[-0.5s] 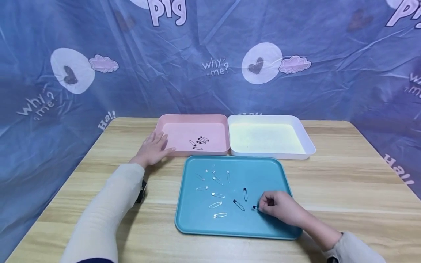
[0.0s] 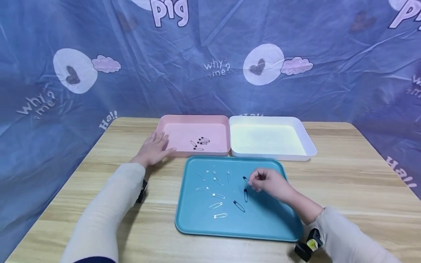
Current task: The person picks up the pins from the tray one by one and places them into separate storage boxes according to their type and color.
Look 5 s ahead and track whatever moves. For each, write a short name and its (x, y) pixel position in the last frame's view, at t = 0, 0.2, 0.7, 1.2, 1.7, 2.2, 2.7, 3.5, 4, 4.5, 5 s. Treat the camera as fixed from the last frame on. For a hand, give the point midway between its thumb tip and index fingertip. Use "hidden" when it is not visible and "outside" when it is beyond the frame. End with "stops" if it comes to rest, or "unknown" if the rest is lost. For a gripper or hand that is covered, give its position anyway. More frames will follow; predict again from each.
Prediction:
black safety pin: (247, 180) (243, 168) (231, 149) (223, 138) (212, 134) (208, 134) stops
right hand: (254, 184) (250, 171) (237, 152) (228, 139) (217, 136) (213, 137) (217, 138) (213, 138) (218, 138) (224, 146) (232, 156)

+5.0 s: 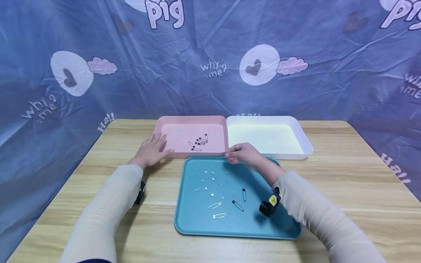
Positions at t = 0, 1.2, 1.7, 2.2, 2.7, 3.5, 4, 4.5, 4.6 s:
black safety pin: (244, 195) (244, 195) (244, 195) (248, 196) (244, 189) (227, 166) (215, 144) (210, 135) (209, 135)
right hand: (230, 156) (246, 184) (249, 192) (254, 198) (253, 191) (231, 164) (221, 146) (216, 137) (215, 137)

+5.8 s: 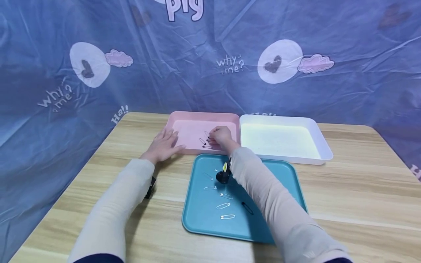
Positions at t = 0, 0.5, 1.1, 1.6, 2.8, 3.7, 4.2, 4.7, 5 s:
right hand: (213, 135) (214, 135) (216, 136) (225, 140) (245, 161) (255, 188) (257, 201) (257, 206) (258, 208)

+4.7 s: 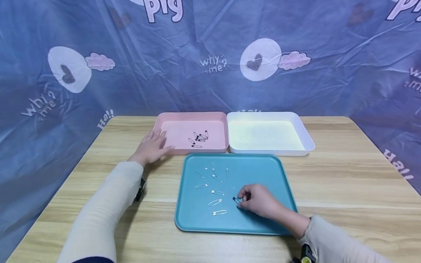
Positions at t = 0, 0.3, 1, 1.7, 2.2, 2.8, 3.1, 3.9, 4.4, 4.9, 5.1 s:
black safety pin: (237, 202) (237, 203) (237, 202) (232, 179) (222, 152) (211, 134) (207, 133) stops
right hand: (243, 205) (244, 206) (246, 206) (239, 181) (229, 155) (218, 137) (212, 132) (208, 131) (209, 129) (211, 127) (212, 127)

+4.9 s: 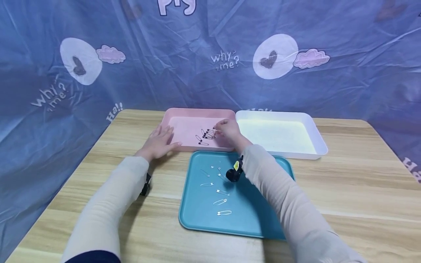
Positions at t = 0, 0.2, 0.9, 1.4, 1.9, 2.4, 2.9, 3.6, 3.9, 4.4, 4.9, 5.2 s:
right hand: (220, 126) (220, 126) (239, 128) (258, 130) (280, 135) (302, 139) (315, 143) stops

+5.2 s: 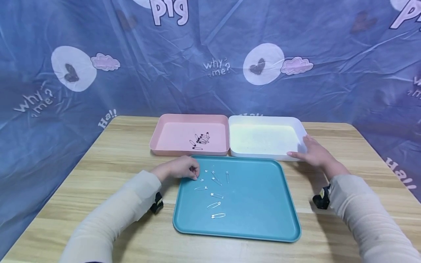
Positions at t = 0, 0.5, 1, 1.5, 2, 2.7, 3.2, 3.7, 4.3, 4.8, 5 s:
silver safety pin: (199, 178) (200, 177) (206, 166) (218, 150) (229, 138) (245, 136) (255, 141) (258, 145) (258, 149) stops
left hand: (199, 180) (200, 177) (208, 166) (219, 148) (229, 139) (246, 137) (258, 141) (262, 144) (262, 144) (262, 141) (262, 140)

